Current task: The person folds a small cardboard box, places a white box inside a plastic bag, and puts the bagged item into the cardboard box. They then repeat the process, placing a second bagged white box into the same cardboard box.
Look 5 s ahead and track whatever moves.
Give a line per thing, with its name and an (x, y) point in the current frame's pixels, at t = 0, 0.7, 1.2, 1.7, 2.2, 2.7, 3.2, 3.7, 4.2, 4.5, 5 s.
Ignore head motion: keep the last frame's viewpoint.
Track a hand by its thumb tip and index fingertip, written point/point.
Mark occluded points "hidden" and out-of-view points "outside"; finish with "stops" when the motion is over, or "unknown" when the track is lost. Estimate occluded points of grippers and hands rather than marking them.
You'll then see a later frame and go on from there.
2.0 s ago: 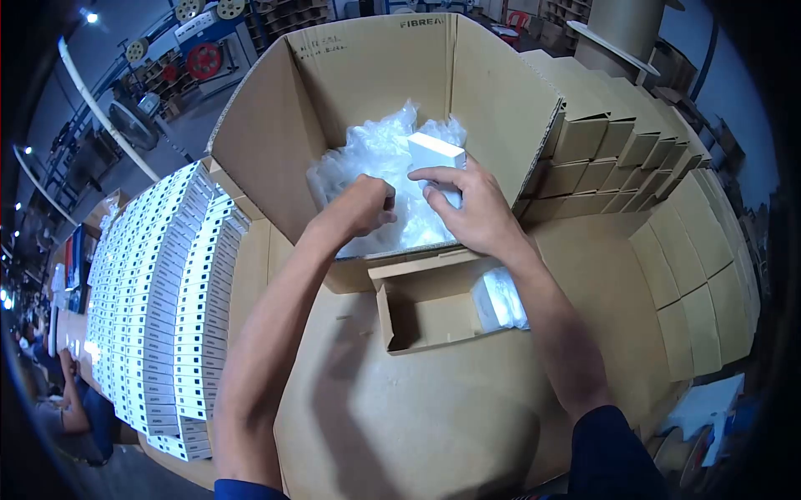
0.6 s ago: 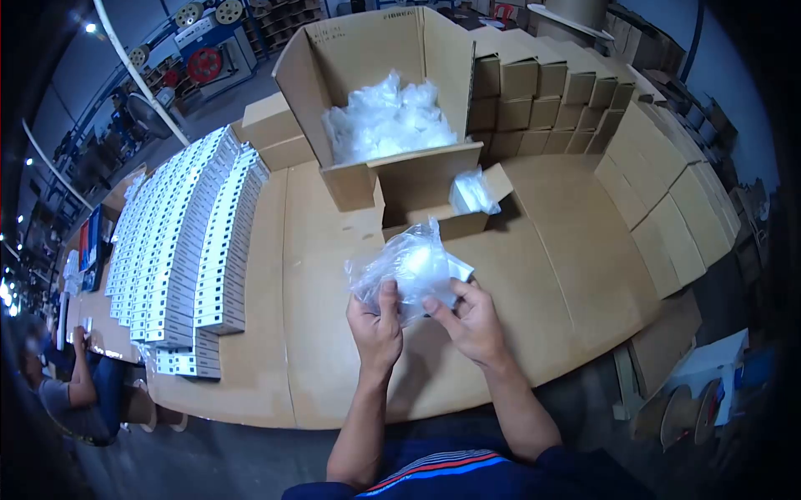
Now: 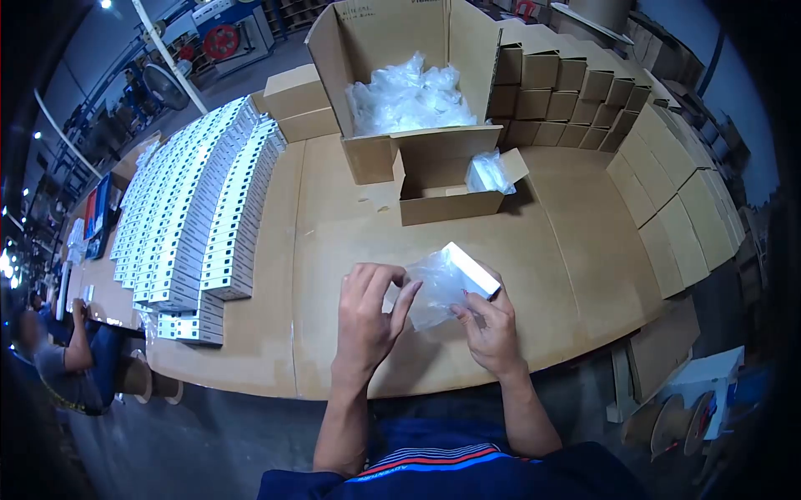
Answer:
small white box: (471, 272) (469, 273) (473, 260) (411, 269) (419, 281) (418, 295) (406, 287) (402, 294) (415, 290) (418, 298) (411, 300)
clear plastic bag: (428, 290) (418, 306) (415, 304) (416, 318) (417, 318) (426, 325) (408, 304) (403, 293) (413, 286) (416, 293) (406, 295)
left hand: (412, 285)/(400, 280) (418, 298)/(358, 246) (425, 321)/(408, 304) (422, 329)/(410, 304) (424, 327)/(410, 296) (393, 310)/(407, 308) (374, 295)/(383, 280) (362, 282)/(369, 259) (399, 295)/(388, 269) (389, 285)/(403, 284) (376, 282)/(374, 264)
right hand: (451, 308)/(459, 300) (448, 307)/(454, 302) (481, 283)/(464, 278) (433, 282)/(456, 254) (432, 277)/(443, 258) (422, 276)/(427, 262) (428, 296)/(435, 280) (428, 291)/(431, 286) (440, 278)/(447, 274) (443, 279)/(450, 265) (422, 311)/(417, 288)

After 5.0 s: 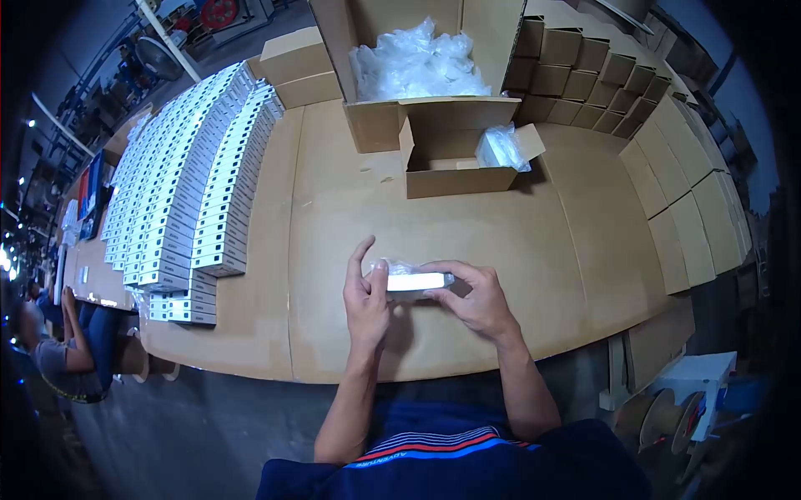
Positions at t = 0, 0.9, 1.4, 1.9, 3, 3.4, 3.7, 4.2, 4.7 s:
small white box: (417, 282) (493, 151) (491, 143) (484, 146) stops
clear plastic bag: (412, 278) (492, 147) (493, 140) (487, 142) stops
small white box: hidden hidden hidden hidden (207, 267) (213, 276) (236, 261) (422, 126) (449, 23)
left hand: (380, 262)/(377, 241) (428, 228)/(416, 179) (425, 211)/(419, 166) (420, 206)/(419, 164) (218, 284)/(204, 262) (214, 292)/(207, 275) (246, 294)/(237, 282) (362, 120)/(354, 115) (369, 41)/(365, 41)
right hand: (429, 295)/(424, 270) (506, 177)/(515, 164) (497, 151)/(506, 145) (490, 151)/(496, 150) (245, 270)/(215, 251) (245, 277)/(214, 250) (252, 273)/(248, 241) (433, 142)/(416, 138) (436, 40)/(430, 32)

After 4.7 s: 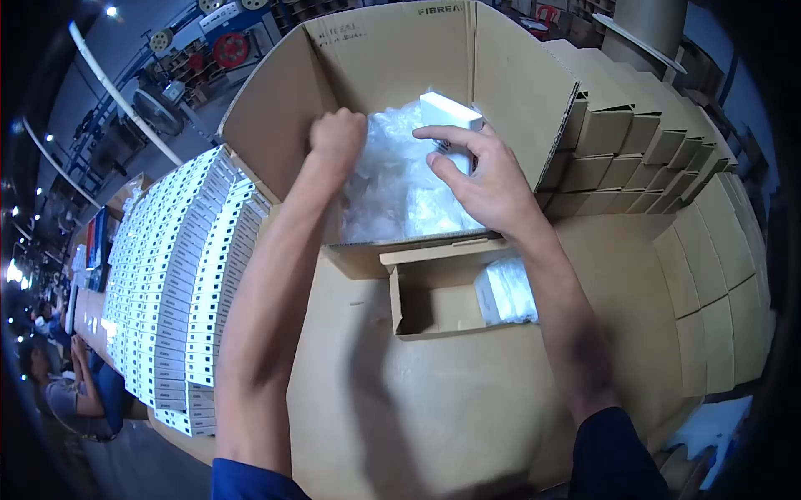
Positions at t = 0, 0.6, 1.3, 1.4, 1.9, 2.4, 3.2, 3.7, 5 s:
small white box: (451, 126) (494, 264) (445, 448) (455, 446) (463, 454) (459, 462) (461, 453) (486, 473) (386, 487)
clear plastic bag: (376, 137) (417, 273) (400, 488) (398, 487) (398, 485) (413, 488) (405, 458) (407, 476) (410, 474)
left hand: (351, 134)/(347, 132) (369, 287)/(381, 305) (341, 472)/(354, 472) (335, 472)/(349, 473) (350, 494)/(337, 479) (412, 484)/(397, 486) (416, 489)/(394, 443) (417, 486)/(397, 463) (415, 484)/(399, 453)
right hand: (430, 163)/(423, 142) (452, 248)/(447, 269) (456, 472)/(440, 456) (459, 473)/(446, 455) (436, 479)/(441, 470) (429, 483)/(439, 478) (436, 475)/(448, 467) (504, 490)/(547, 456) (421, 482)/(395, 472)

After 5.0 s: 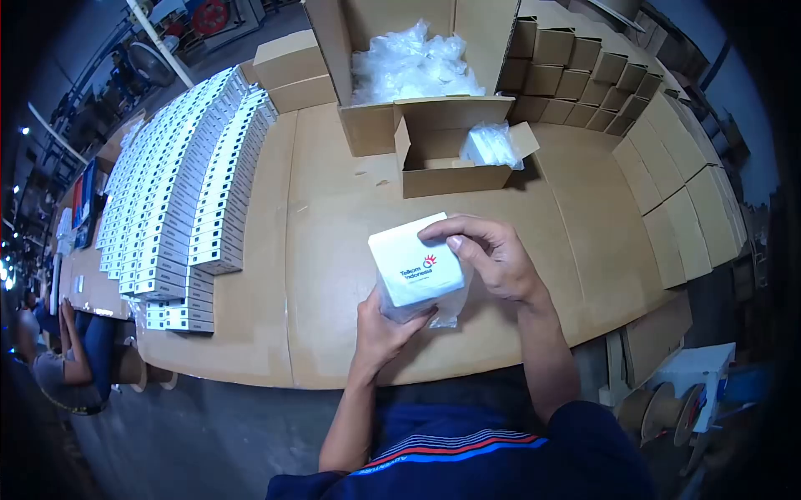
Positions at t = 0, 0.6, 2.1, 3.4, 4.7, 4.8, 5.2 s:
small white box: (417, 260) (414, 266) (419, 290) (428, 290) (473, 145) (473, 148) (482, 151)
clear plastic bag: (427, 300) (417, 296) (412, 283) (420, 293) (473, 139) (475, 142) (482, 148)
left hand: (433, 310)/(414, 278) (386, 284)/(400, 272) (386, 274)/(401, 278) (419, 301)/(409, 266) (412, 215)/(414, 169) (409, 215)/(412, 169) (405, 232)/(399, 187)
right hand: (450, 242)/(425, 236) (451, 265)/(446, 252) (450, 289)/(447, 274) (454, 300)/(448, 279) (474, 155)/(480, 152) (474, 157)/(478, 155) (472, 156)/(485, 150)

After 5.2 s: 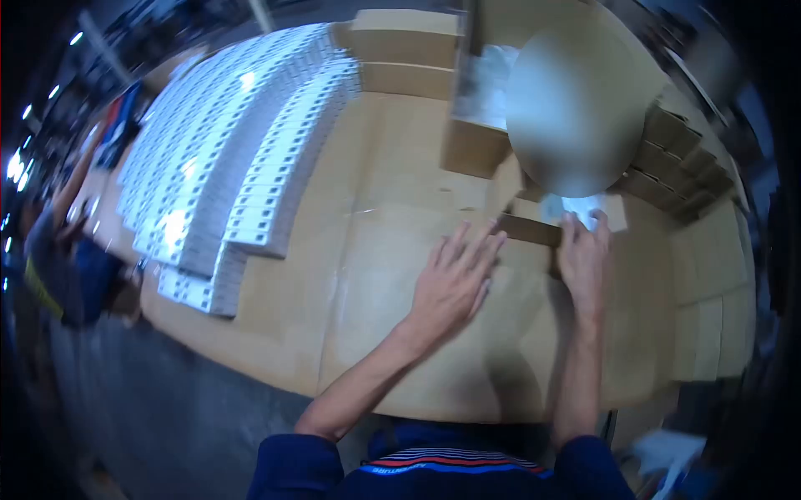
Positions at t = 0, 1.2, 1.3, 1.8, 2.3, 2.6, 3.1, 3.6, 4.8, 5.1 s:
small white box: hidden (245, 261) (253, 266) (475, 212) (597, 80) (577, 49) (558, 61) (601, 107) (543, 354) (531, 364)
clear plastic bag: hidden hidden hidden hidden (513, 65) (521, 53) (527, 30) (553, 89) (507, 398) (493, 379)
left hand: (485, 282)/(498, 236) (249, 277)/(244, 260) (250, 287)/(243, 272) (451, 252)/(453, 225) (503, 66)/(495, 60) (505, 38)/(495, 35) outside/(511, 2) (508, 32)/(500, 32) (508, 367)/(505, 366) (487, 327)/(486, 316)
right hand: (569, 220)/(579, 215) (284, 263)/(253, 225) (293, 272)/(259, 229) (480, 231)/(462, 226) (590, 98)/(579, 85) (555, 70)/(558, 53) (543, 83)/(551, 72) (586, 108)/(572, 129) (516, 384)/(529, 377) (514, 387)/(520, 381)

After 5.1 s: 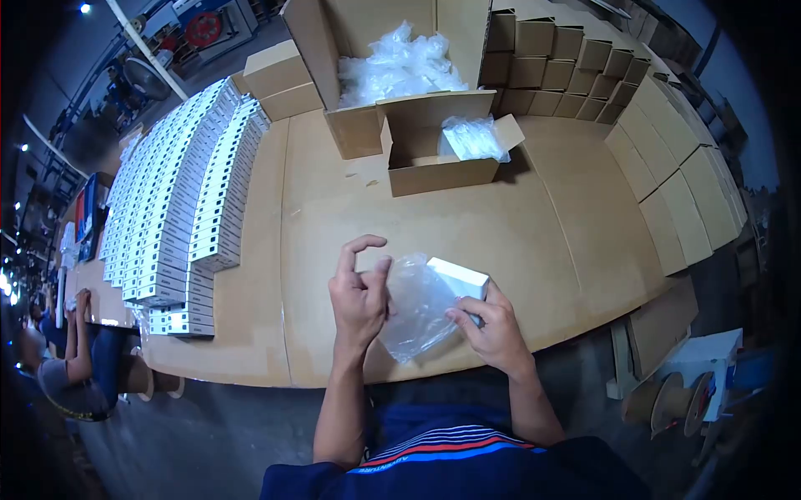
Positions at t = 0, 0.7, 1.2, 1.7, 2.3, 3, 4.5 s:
small white box: (458, 286) (496, 253) (449, 253) (409, 263) (410, 276) (414, 285) (417, 292)
clear plastic bag: (416, 307) (423, 305) (423, 311) (424, 309) (419, 307) (413, 282) (410, 289)
left hand: (380, 254)/(380, 247) (432, 322)/(413, 298) (432, 325)/(414, 301) (435, 314)/(412, 281) (378, 290)/(396, 279) (367, 285)/(379, 258) (406, 288)/(397, 262)
right hand: (449, 314)/(455, 307) (500, 272)/(508, 246) (466, 273)/(477, 232) (448, 268)/(422, 261) (450, 266)/(447, 241) (445, 286)/(449, 262) (431, 304)/(425, 282)

